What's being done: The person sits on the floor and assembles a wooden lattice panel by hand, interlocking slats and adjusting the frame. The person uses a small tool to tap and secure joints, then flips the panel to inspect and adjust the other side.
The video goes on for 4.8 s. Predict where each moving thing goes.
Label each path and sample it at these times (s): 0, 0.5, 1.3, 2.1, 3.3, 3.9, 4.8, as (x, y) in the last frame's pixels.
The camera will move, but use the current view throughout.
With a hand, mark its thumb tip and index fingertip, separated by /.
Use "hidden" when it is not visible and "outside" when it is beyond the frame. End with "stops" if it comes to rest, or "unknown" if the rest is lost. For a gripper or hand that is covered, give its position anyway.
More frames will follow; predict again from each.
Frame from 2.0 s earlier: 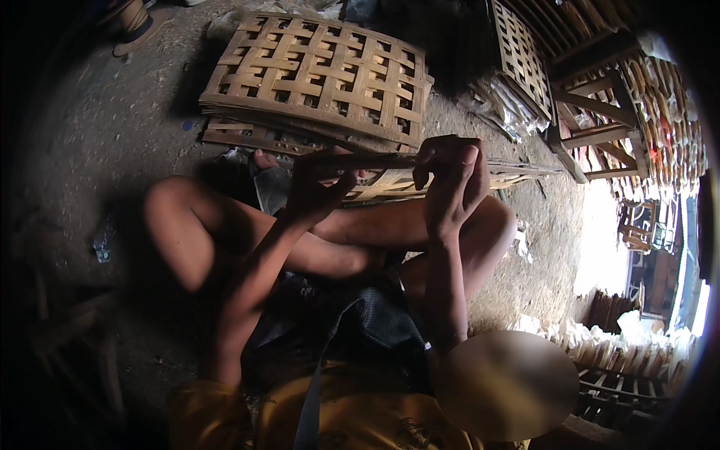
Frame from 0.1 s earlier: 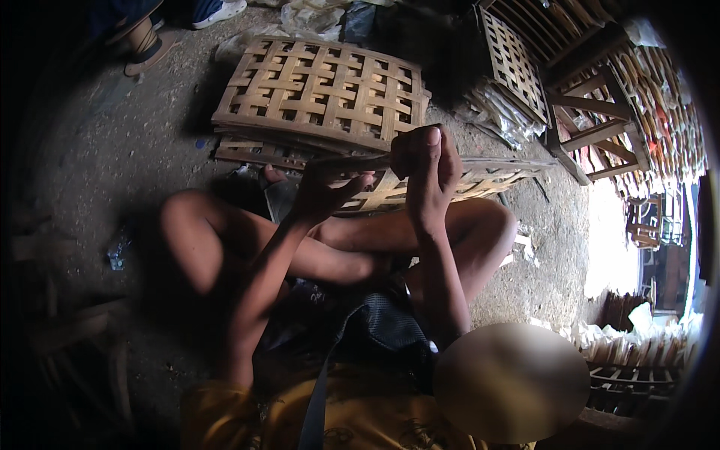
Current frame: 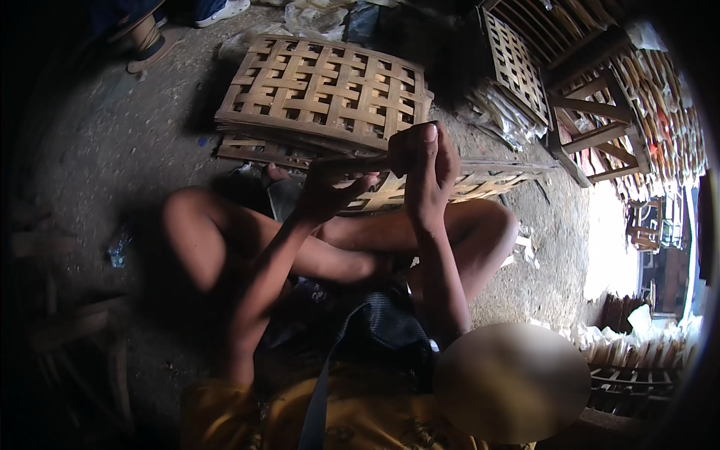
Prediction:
woven bamboo lattice panel: (399, 183) (418, 179) (416, 184) (453, 180) (395, 181) (446, 182) (421, 175)
left hand: (372, 181)/(379, 165) (372, 175)/(373, 161) (363, 172)/(372, 174) (359, 167)/(372, 171) (361, 166)/(371, 170) (361, 171)/(379, 169) (347, 159)/(361, 166)
right hand: (433, 127)/(411, 150) (460, 117)/(438, 133) (512, 140)/(493, 171) (441, 110)/(432, 143) (435, 100)/(413, 139) (383, 109)/(393, 160) (515, 113)/(489, 139)

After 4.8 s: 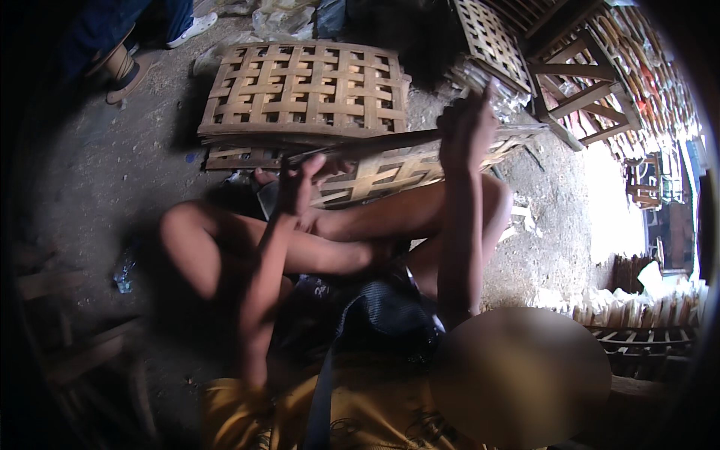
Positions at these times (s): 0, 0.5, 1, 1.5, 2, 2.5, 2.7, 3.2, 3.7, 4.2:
woven bamboo lattice panel: (405, 161) (412, 168) (416, 167) (415, 167) (417, 169) stops
left hand: (329, 156)/(344, 160) (333, 166)/(339, 153) (324, 170)/(332, 159) (326, 172)/(328, 155) (333, 168)/(342, 155) (334, 171)/(342, 154) (334, 171)/(344, 156) (328, 174)/(342, 160) (329, 173)/(340, 161) (336, 177)/(348, 173)
right hand: (490, 85)/(467, 115) (522, 125)/(505, 150) (520, 127)/(510, 144) (495, 112)/(486, 135) (503, 100)/(492, 124) (515, 111)/(503, 133) (538, 110)/(527, 134) (518, 108)/(507, 131) (506, 105)/(500, 128) (565, 124)/(555, 133)

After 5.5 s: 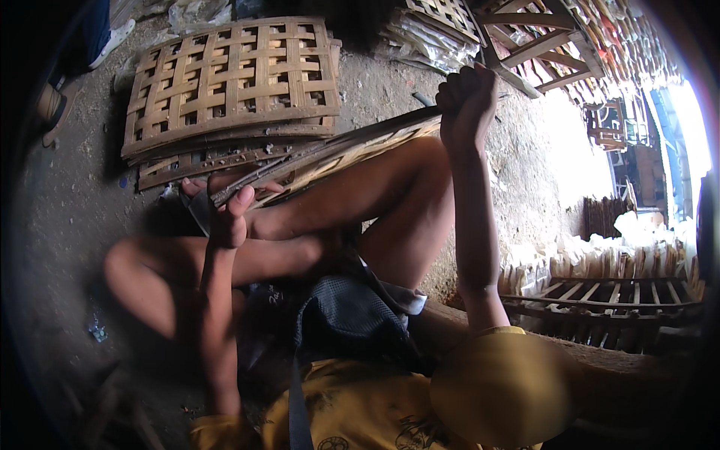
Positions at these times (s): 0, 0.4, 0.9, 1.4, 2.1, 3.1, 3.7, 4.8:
left hand: (250, 191)/(266, 183) (250, 191)/(265, 177) (248, 191)/(263, 176) (245, 184)/(266, 185) (249, 187)/(269, 192) (238, 201)/(254, 202) (239, 197)/(249, 185) (251, 200)/(262, 202)
right hand: (471, 62)/(469, 90) (511, 65)/(497, 88) (495, 67)/(487, 97) (480, 62)/(473, 95) (451, 49)/(444, 77) (460, 53)/(457, 81) (500, 79)/(488, 109) (465, 54)/(460, 90)

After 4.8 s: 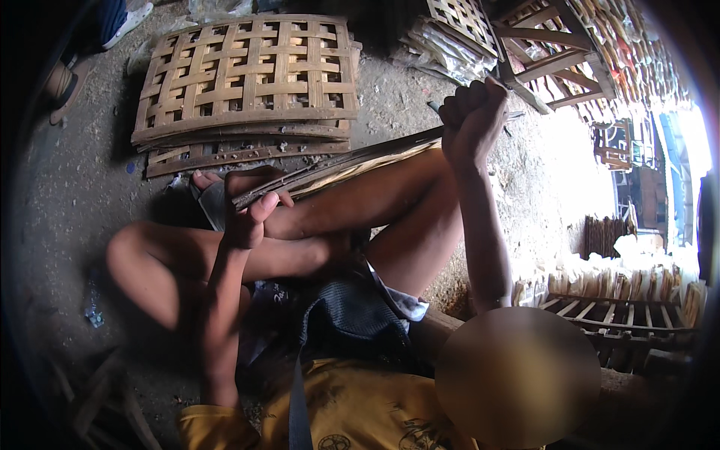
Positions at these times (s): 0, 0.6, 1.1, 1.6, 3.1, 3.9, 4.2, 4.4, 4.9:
woven bamboo lattice panel: (366, 161) (366, 162) (368, 160) (371, 161) (372, 138) (310, 101) (304, 98) (295, 92) (279, 104)
small thin stick tool: hidden hidden hidden hidden (434, 183) (430, 167) (401, 147) (363, 134) (332, 149)
left hand: (276, 200)/(284, 202) (281, 198)/(290, 208) (275, 190)/(288, 196) (272, 195)/(280, 207) (258, 147)/(273, 153) (191, 123)/(200, 130) (186, 126)/(202, 132) (175, 133)/(192, 131) (161, 138)/(181, 129)
right hand: (494, 79)/(486, 114) (510, 97)/(500, 125) (489, 90)/(487, 115) (483, 77)/(478, 107) (467, 199)/(449, 186) (455, 188)/(437, 176) (418, 164)/(411, 150) (382, 141)/(374, 132) (319, 164)/(313, 160)

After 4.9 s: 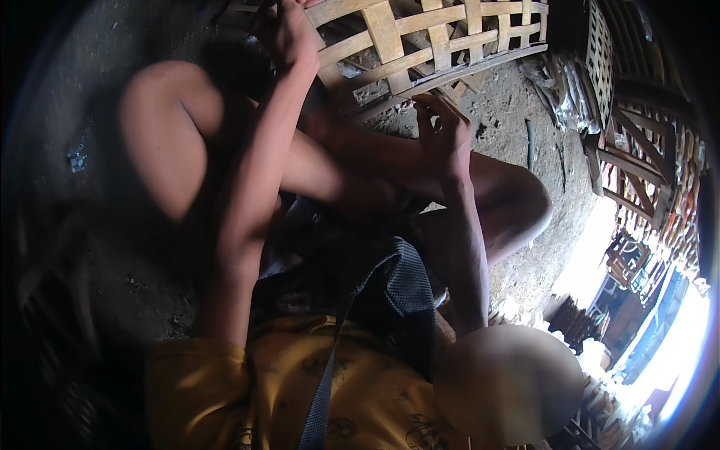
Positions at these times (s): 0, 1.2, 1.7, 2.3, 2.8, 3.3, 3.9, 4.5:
woven bamboo lattice panel: (433, 28) (441, 23) (433, 16) (447, 7) (482, 11) (481, 11) (496, 16) (503, 30)
small thin stick tool: (450, 105) (398, 111) (407, 98) (381, 103) (410, 101) (429, 113) (432, 111) (462, 104)
left hand: outside outside outside outside outside/(402, 8) (400, 0)/(406, 21) (415, 9)/(416, 20) (422, 33)/(422, 41)
right hand: (427, 109)/(423, 101) (408, 119)/(402, 110) (422, 109)/(417, 100) (400, 106)/(396, 101) (418, 108)/(413, 101) (442, 124)/(439, 115) (441, 118)/(437, 110) (470, 114)/(470, 114)

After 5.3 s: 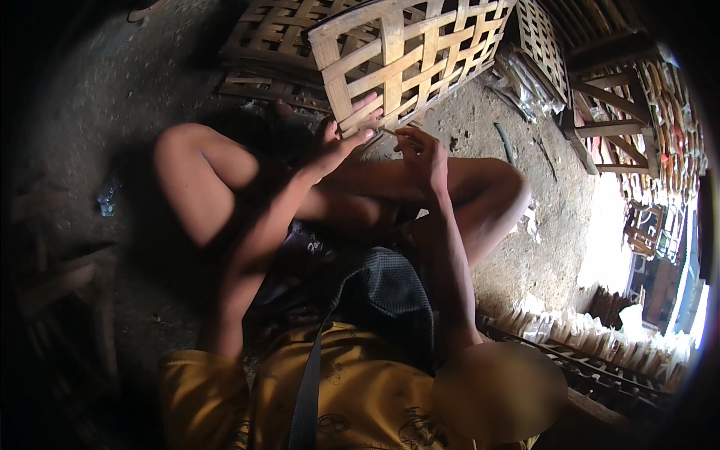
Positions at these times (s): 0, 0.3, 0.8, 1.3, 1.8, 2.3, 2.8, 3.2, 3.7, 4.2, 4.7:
woven bamboo lattice panel: (419, 56) (417, 62) (414, 65) (408, 66) (409, 73) (417, 71) (442, 76) (455, 85) (420, 74) (438, 83) (420, 83)
small thin stick tool: (390, 133) (374, 131) (394, 135) (389, 136) (380, 138) (392, 134) (392, 137) (390, 138) (388, 139) (387, 140) hidden
left hand: (374, 133)/(375, 96) (374, 136)/(375, 104) (365, 129)/(372, 118) (375, 143)/(383, 119) (359, 139)/(381, 126) (363, 140)/(385, 127) (364, 148)/(366, 144) (368, 145)/(376, 131) (365, 148)/(380, 130) (360, 149)/(368, 132) (363, 146)/(374, 128)
right hand: (401, 139)/(400, 132) (390, 139)/(385, 134) (405, 144)/(403, 135) (401, 141)/(399, 134) (386, 136)/(385, 145) (405, 134)/(402, 133) (401, 138)/(400, 137) (400, 135)/(399, 134) (402, 136)/(397, 140) (395, 139)/(394, 138) (385, 137)/(386, 135)

